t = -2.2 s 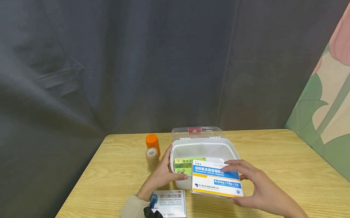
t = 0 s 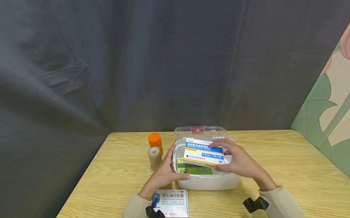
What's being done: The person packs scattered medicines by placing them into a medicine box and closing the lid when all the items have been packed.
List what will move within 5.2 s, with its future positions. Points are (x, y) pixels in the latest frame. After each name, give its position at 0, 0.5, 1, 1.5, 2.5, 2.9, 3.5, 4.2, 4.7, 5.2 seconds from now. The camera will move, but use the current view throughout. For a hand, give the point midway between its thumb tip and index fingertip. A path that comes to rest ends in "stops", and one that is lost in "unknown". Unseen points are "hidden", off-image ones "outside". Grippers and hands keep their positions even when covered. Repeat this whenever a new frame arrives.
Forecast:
blue, white and yellow medicine carton: (204, 153) (200, 156) (197, 161) (195, 163) stops
right hand: (215, 158) (212, 160) (208, 164) (206, 165) (205, 158) (216, 148) (237, 148) (239, 156) (239, 159) (239, 160)

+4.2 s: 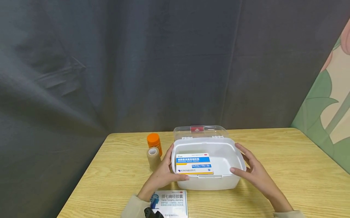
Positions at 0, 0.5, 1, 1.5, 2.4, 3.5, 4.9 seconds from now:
left hand: (185, 158) (185, 158) (185, 158) (184, 158) (166, 159) (160, 176) (167, 201)

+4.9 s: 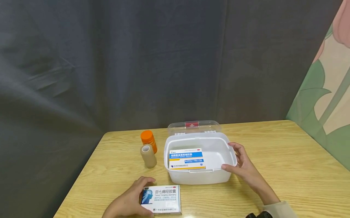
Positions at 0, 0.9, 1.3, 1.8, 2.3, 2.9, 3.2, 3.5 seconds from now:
white medicine carton with blue head picture: (160, 200) (160, 201) (160, 202) (160, 200) (162, 188) (168, 172) (172, 163) (174, 157)
left hand: (160, 196) (160, 201) (160, 202) (159, 199) (159, 189) (164, 174) (168, 166) (170, 160)

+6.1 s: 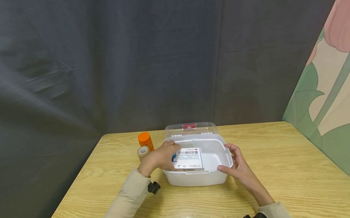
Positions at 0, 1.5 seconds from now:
left hand: (183, 160) (183, 146)

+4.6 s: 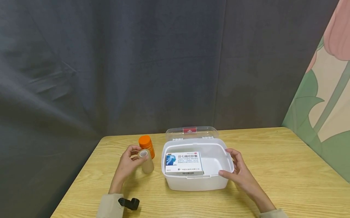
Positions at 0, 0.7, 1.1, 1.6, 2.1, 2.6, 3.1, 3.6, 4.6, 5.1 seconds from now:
beige bandage roll: (146, 162) (146, 162) (145, 163) (145, 163) (145, 159) (148, 154) (150, 150) (155, 147) (160, 142) (167, 139)
left hand: (148, 153) (150, 156) (150, 157) (149, 156) (150, 151) (153, 145) (155, 140) (161, 137) (165, 131) (172, 128)

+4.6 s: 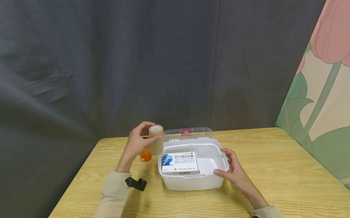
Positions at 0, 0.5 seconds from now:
beige bandage roll: (156, 140) (163, 137)

